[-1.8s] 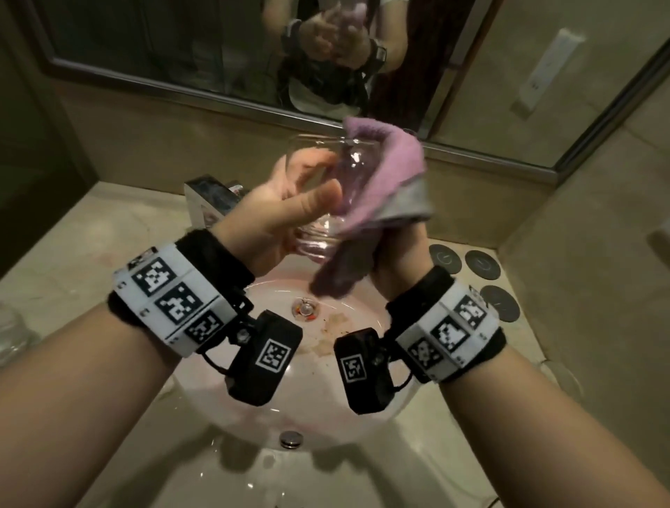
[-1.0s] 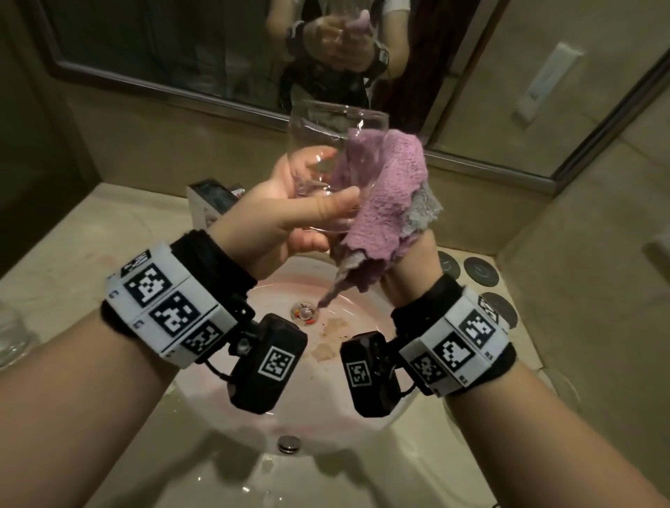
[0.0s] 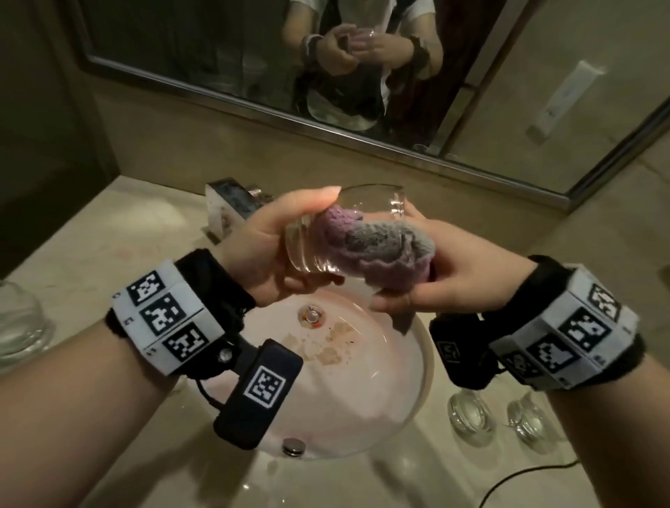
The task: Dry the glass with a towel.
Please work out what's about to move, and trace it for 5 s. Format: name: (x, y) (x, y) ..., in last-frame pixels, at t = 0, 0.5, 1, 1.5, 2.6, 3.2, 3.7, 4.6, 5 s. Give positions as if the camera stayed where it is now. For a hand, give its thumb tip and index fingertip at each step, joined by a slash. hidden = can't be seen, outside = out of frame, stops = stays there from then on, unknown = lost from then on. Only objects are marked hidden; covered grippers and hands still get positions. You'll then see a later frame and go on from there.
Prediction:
clear drinking glass: (348, 228) (355, 233) (353, 238) (365, 217) (342, 214) (335, 226) (327, 252) (296, 286) (322, 249)
pink and grey towel: (375, 246) (378, 250) (359, 247) (381, 229) (351, 225) (353, 235) (322, 262) (325, 294) (338, 266)
left hand: (337, 185)/(364, 232) (351, 190)/(382, 247) (343, 192)/(358, 219) (354, 172)/(348, 205) (335, 168)/(343, 235) (327, 179)/(348, 241) (321, 213)/(334, 250) (296, 291)/(283, 255) (276, 206)/(341, 257)
right hand: (375, 305)/(341, 236) (373, 295)/(338, 242) (367, 285)/(324, 222) (378, 256)/(358, 244) (359, 266)/(329, 229) (362, 252)/(324, 225) (359, 265)/(314, 260) (330, 290)/(303, 262) (335, 296)/(323, 267)

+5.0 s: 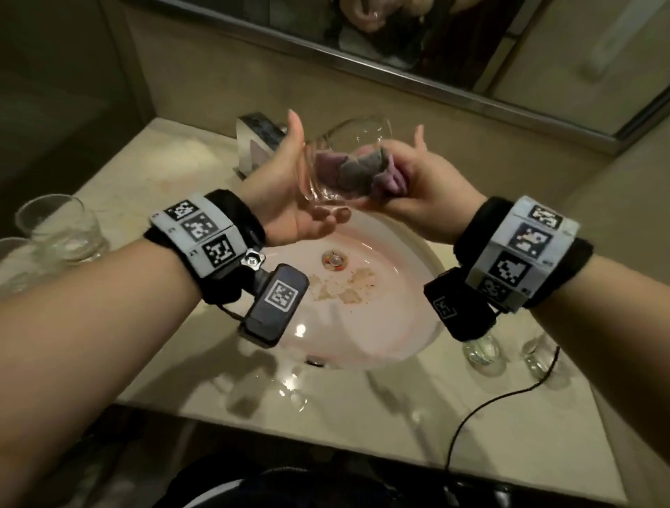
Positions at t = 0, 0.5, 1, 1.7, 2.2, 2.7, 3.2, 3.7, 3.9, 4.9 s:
clear drinking glass: (348, 162) (421, 175) (403, 198) (399, 220) (423, 182) (410, 184) (390, 179) (450, 166) (436, 124) (394, 132)
pink and grey towel: (362, 172) (434, 173) (419, 199) (393, 221) (441, 188) (511, 108) (420, 127) (450, 198) (452, 162) (422, 115)
left hand: (305, 114)/(366, 173) (419, 173)/(399, 138) (393, 169)/(414, 222) (389, 192)/(400, 240) (415, 162)/(402, 145) (412, 152)/(397, 143) (384, 137)/(380, 142) (425, 115)/(416, 121) (431, 109)/(384, 108) (405, 117)/(376, 124)
right hand: (359, 202)/(348, 173) (456, 132)/(401, 164) (429, 212)/(404, 200) (427, 233)/(383, 242) (457, 213)/(407, 186) (503, 142)/(493, 90) (409, 194)/(399, 144) (465, 159)/(432, 173) (475, 124)/(424, 149) (446, 87)/(417, 91)

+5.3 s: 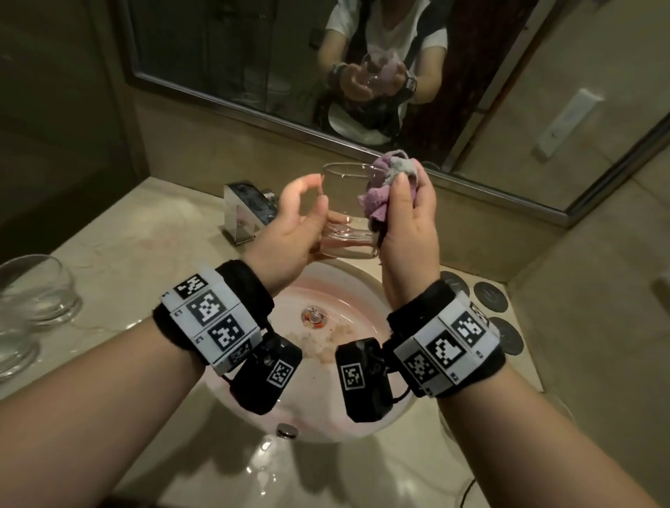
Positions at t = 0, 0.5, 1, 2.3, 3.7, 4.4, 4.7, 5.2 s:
clear drinking glass: (351, 209) (330, 226) (398, 274) (446, 460) (431, 470) stops
pink and grey towel: (386, 186) (362, 218) (463, 290) (511, 395) (239, 332) (353, 357) (406, 359) (368, 291)
clear drinking glass: (15, 344) (15, 344) hidden hidden (9, 316) (201, 311) (302, 308) (332, 295)
left hand: (327, 190)/(328, 176) (350, 202)/(337, 184) (416, 245)/(409, 261) (451, 498)/(431, 394) (8, 346)/(11, 344) (190, 312)/(197, 310) (282, 304)/(290, 300) (319, 289)/(334, 289)
right hand: (399, 170)/(401, 157) (379, 185)/(344, 204) (447, 292)/(466, 257) (503, 383)/(524, 365) (236, 317)/(260, 295) (352, 338)/(372, 326) (413, 339)/(432, 329) (353, 295)/(360, 247)

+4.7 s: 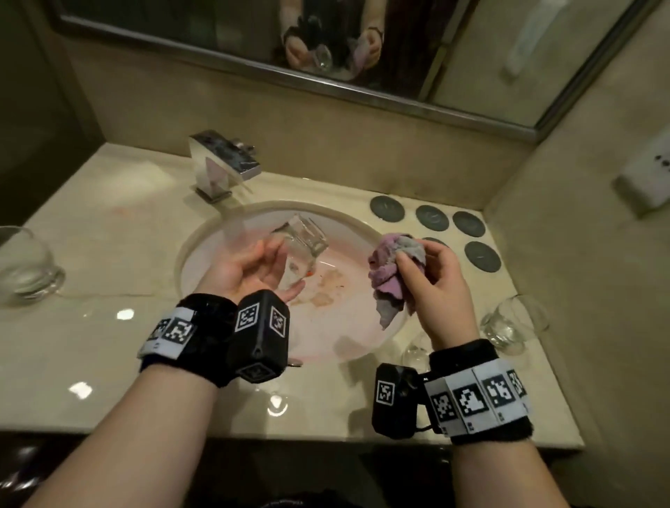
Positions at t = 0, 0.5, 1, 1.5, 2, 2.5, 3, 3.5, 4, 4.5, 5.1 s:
pink and grey towel: (393, 270) (349, 205) (359, 202) (338, 186) (406, 191) (419, 200) (429, 207) (422, 208) (434, 207) (407, 204) (381, 170)
clear drinking glass: (290, 249) (314, 226) (310, 179) (299, 165) (364, 185) (386, 191) (393, 185) (403, 198) (397, 179) (370, 176) (356, 180)
left hand: (269, 240)/(276, 236) (303, 215)/(317, 211) (308, 201)/(309, 195) (280, 152)/(285, 145) (347, 179)/(355, 171) (394, 207)/(392, 200) (389, 226)/(399, 212) (423, 215)/(411, 216) (392, 161)/(397, 174) (370, 152)/(352, 152) (374, 144)/(374, 154)
right hand: (398, 251)/(414, 240) (335, 210)/(336, 164) (381, 133)/(316, 186) (341, 177)/(356, 139) (414, 152)/(407, 119) (435, 152)/(422, 148) (430, 161)/(400, 182) (416, 147)/(403, 168) (457, 161)/(404, 178) (404, 174)/(422, 145) (395, 110)/(386, 111)

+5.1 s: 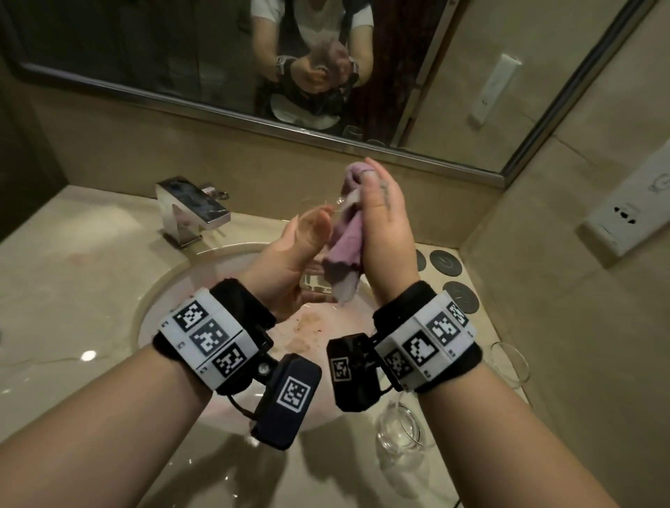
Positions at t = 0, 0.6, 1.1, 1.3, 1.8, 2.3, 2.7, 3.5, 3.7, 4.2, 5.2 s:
pink and grey towel: (348, 230) (342, 230) (379, 205) (359, 207) (376, 202) (359, 205) (373, 202) (378, 203) (368, 203) (414, 206) (358, 249)
clear drinking glass: (321, 243) (319, 225) (347, 213) (336, 195) (332, 202) (326, 195) (330, 200) (334, 188) (331, 183) (334, 207) (329, 228)
left hand: (333, 216)/(342, 211) (334, 216)/(321, 199) (337, 218)/(323, 181) (309, 167)/(317, 159) (333, 199)/(328, 168) (323, 182)/(337, 178) (332, 204)/(325, 177) (319, 164)/(309, 162) (293, 152)/(330, 165) (330, 239)/(321, 196) (324, 187)/(336, 240)
right hand: (358, 175)/(351, 171) (339, 207)/(372, 154) (413, 175)/(377, 170) (362, 194)/(394, 155) (394, 181)/(370, 169) (367, 185)/(376, 146) (397, 178)/(379, 163) (400, 185)/(389, 162) (387, 193)/(400, 156) (441, 170)/(429, 165) (352, 290)/(324, 275)

